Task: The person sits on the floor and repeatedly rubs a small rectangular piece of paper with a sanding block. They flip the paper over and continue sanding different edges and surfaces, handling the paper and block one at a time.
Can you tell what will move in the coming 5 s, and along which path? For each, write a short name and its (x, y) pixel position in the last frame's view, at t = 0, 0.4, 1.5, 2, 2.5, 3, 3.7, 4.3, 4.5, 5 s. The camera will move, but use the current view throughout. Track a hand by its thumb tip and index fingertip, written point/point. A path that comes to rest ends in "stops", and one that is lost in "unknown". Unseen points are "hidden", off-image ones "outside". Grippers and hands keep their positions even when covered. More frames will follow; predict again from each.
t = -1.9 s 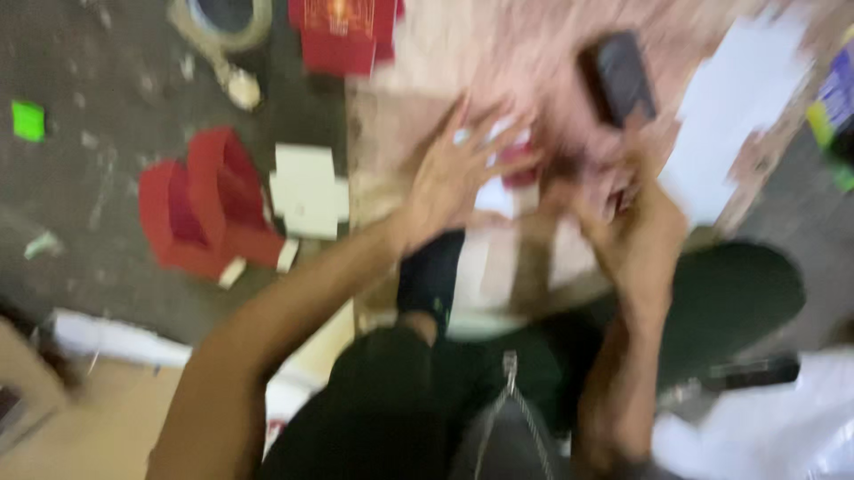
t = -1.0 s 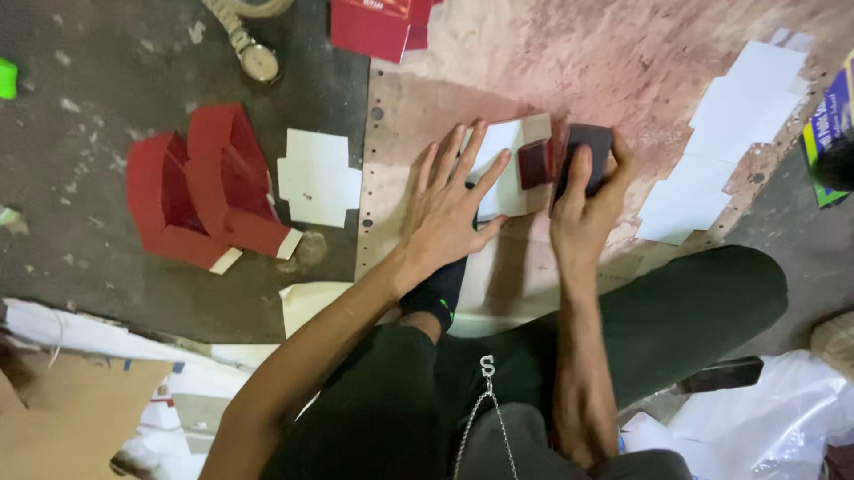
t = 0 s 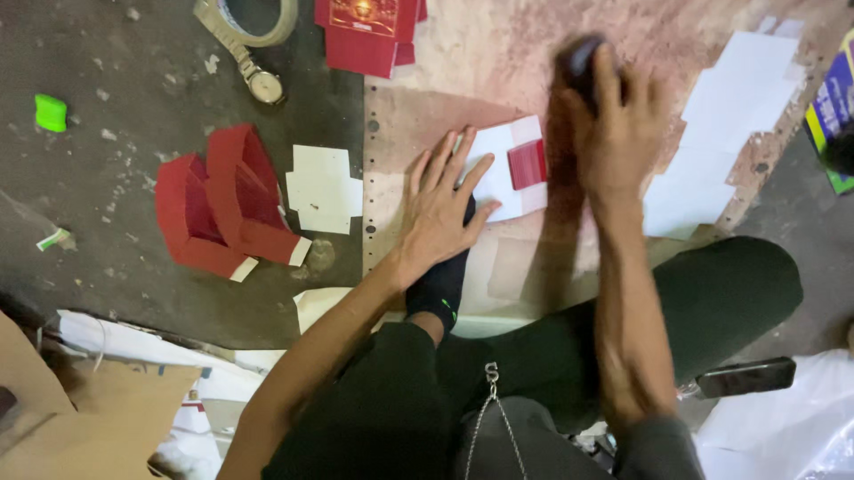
dark rectangular sanding block: (587, 69) (650, 64) stops
stack of red and white paper box blanks: (507, 169) (482, 212) (520, 174) (520, 193) (467, 228) (462, 224) (515, 180) (463, 239) (463, 233) (465, 225)
left hand: (489, 223)/(477, 171) (479, 204)/(482, 184) (484, 206)/(496, 163) (482, 183)/(501, 160) (433, 232)/(450, 213) (426, 257)/(448, 229) (491, 219)/(505, 179) (443, 230)/(462, 207) (430, 252)/(460, 217) (438, 249)/(460, 215)
right hand: (557, 114)/(589, 81) (498, 223)/(500, 184) (511, 199)/(562, 167) (542, 207)/(612, 173) (495, 239)/(529, 189) (487, 267)/(487, 190) (554, 191)/(566, 184) (493, 252)/(474, 182) (488, 250)/(480, 169) (506, 230)/(507, 226)

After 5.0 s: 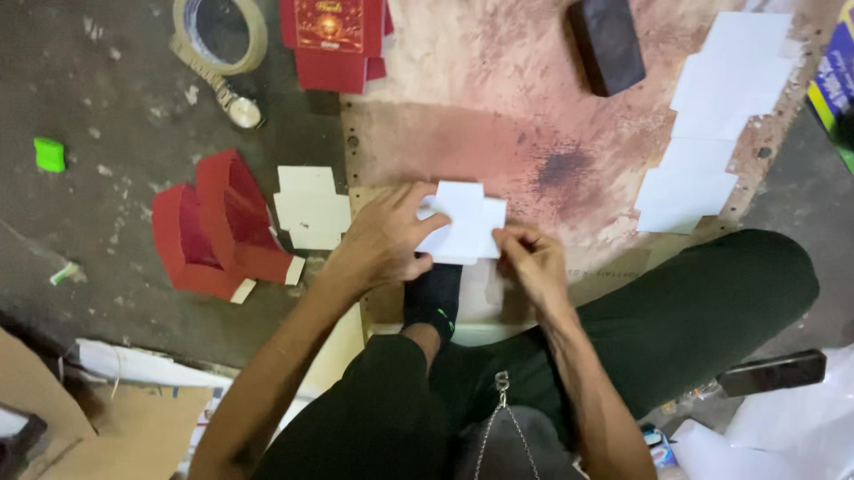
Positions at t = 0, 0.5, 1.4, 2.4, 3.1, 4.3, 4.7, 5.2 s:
stack of red and white paper box blanks: (459, 223) (511, 152) (502, 173) (462, 195) (478, 180) (490, 184) (494, 170) (498, 167)
left hand: (430, 250)/(450, 214) (484, 226)/(482, 174) (481, 211)/(503, 168) (454, 206)/(454, 194) (488, 199)/(467, 173) (507, 196)/(475, 169) (507, 174)/(474, 142) (508, 179)/(474, 143)
right hand: (503, 225)/(506, 221) (533, 186)/(534, 179) (522, 189)/(544, 175) (459, 225)/(463, 184) (500, 212)/(499, 173) (558, 94)/(568, 87) (555, 106)/(556, 107) (586, 124)/(563, 134)

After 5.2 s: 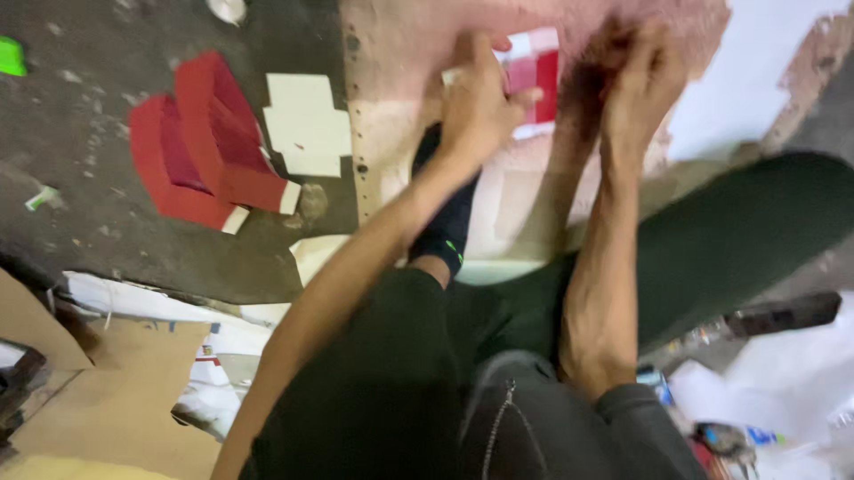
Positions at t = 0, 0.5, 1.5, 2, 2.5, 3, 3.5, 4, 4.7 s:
dark rectangular sanding block: outside outside outside (558, 45) (570, 57) outside stops
stack of red and white paper box blanks: (523, 85) (486, 109) (504, 104) (508, 58) (503, 78) (503, 100) (528, 130) (468, 160) (467, 180)
left hand: (533, 101)/(497, 56) (491, 212)/(526, 141) (511, 184)/(525, 108) (504, 175)/(505, 120) (486, 162)/(481, 104) (542, 127)/(505, 63) (482, 148)/(476, 110) (435, 175)/(457, 143) (427, 192)/(457, 148)
right hand: (630, 32)/(599, 48) (508, 128)/(535, 94) outside (567, 61)/(622, 31) (545, 68)/(604, 22) (570, 82)/(594, 50) (532, 173)/(588, 116) (504, 206)/(501, 111) (493, 203)/(518, 95)

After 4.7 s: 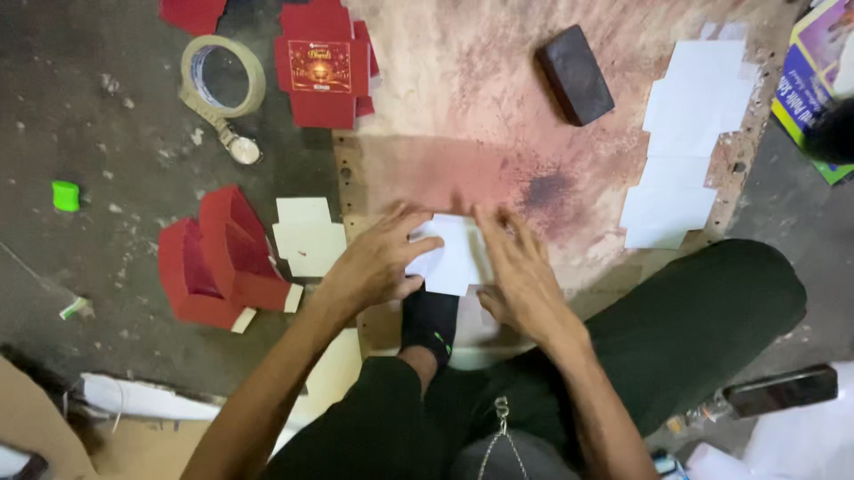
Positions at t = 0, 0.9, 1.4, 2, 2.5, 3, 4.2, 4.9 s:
stack of red and white paper box blanks: (451, 252) (492, 216) (472, 185) (461, 202) (493, 206) (450, 228) (492, 207) (455, 190)
left hand: (418, 262)/(441, 225) (453, 251)/(471, 211) (459, 214)/(458, 184) (457, 215)/(464, 204) (480, 219)/(463, 171) (412, 281)/(427, 239) (449, 245)/(464, 205) (457, 209)/(452, 187)
right hand: (477, 270)/(485, 182) (521, 220)/(528, 218) (486, 217)/(484, 209) (470, 230)/(477, 209) (522, 222)/(543, 200) (464, 280)/(484, 202) (523, 220)/(528, 214) (465, 218)/(472, 204)

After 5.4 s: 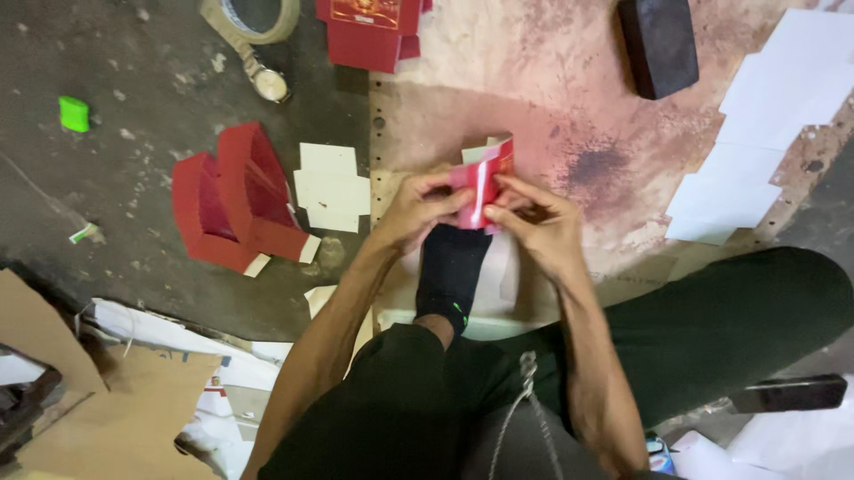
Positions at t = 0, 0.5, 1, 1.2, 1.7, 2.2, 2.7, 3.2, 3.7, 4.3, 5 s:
dark rectangular sanding block: (660, 44) (660, 44) (660, 44) (660, 44) (660, 44) (660, 44) (660, 44) (660, 44) (581, 156) (550, 160) (622, 99)
stack of red and white paper box blanks: (482, 184) (509, 150) (516, 177) (504, 169) (522, 152) (504, 179) (506, 169) (510, 169) (510, 171) (506, 175) (522, 153)
left hand: (477, 195)/(481, 179) (514, 169)/(494, 160) (523, 167)/(512, 137) (526, 169)/(511, 146) (526, 165)/(505, 145) (480, 183)/(485, 129) (491, 274)/(524, 198) (503, 251)/(528, 188) (502, 246)/(512, 191) (485, 230)/(497, 174) (551, 190)/(534, 130)
right hand: (487, 211)/(496, 172) (540, 189)/(533, 143) (532, 186)/(543, 150) (551, 167)/(565, 142) (686, 172)/(656, 155) (527, 189)/(542, 188) (555, 216)/(598, 190) (624, 65)/(679, 60) (567, 164)/(610, 137) (559, 149)/(607, 112) (534, 190)/(559, 162)

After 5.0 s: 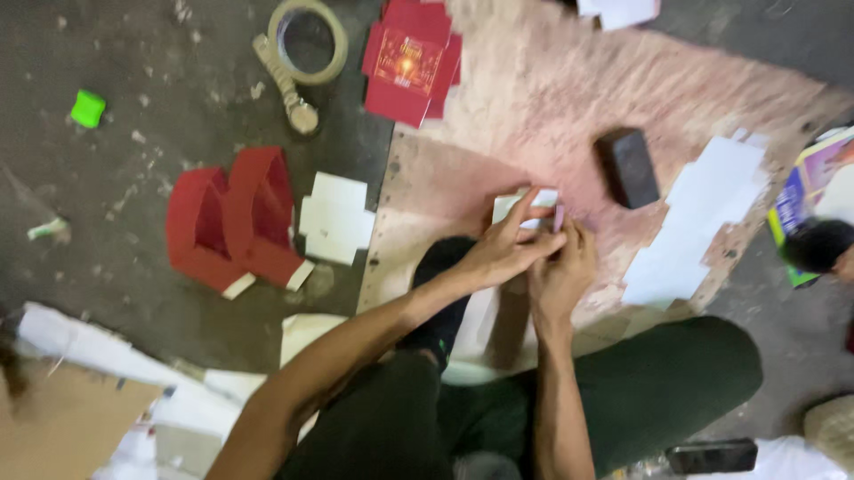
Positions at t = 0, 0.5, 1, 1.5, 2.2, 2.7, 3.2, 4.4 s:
stack of red and white paper box blanks: (528, 213) outside outside hidden hidden hidden hidden hidden
stack of red and white paper box blanks: (407, 64) (407, 64) (415, 61) (480, 265) (468, 274) (520, 219) (502, 229) (507, 238)
left hand: (552, 244)/(536, 198) (375, 83)/(351, 49) (414, 95)/(394, 80) (438, 273)/(474, 249) (427, 290)/(458, 267) (493, 256)/(506, 218) (480, 231)/(474, 220) (508, 273)/(543, 236)
right hand: (532, 245)/(555, 225) outside (503, 191)/(518, 169) (517, 264)/(516, 252) (488, 306)/(508, 258) (538, 231)/(550, 230) (485, 254)/(498, 233) (556, 188)/(565, 160)

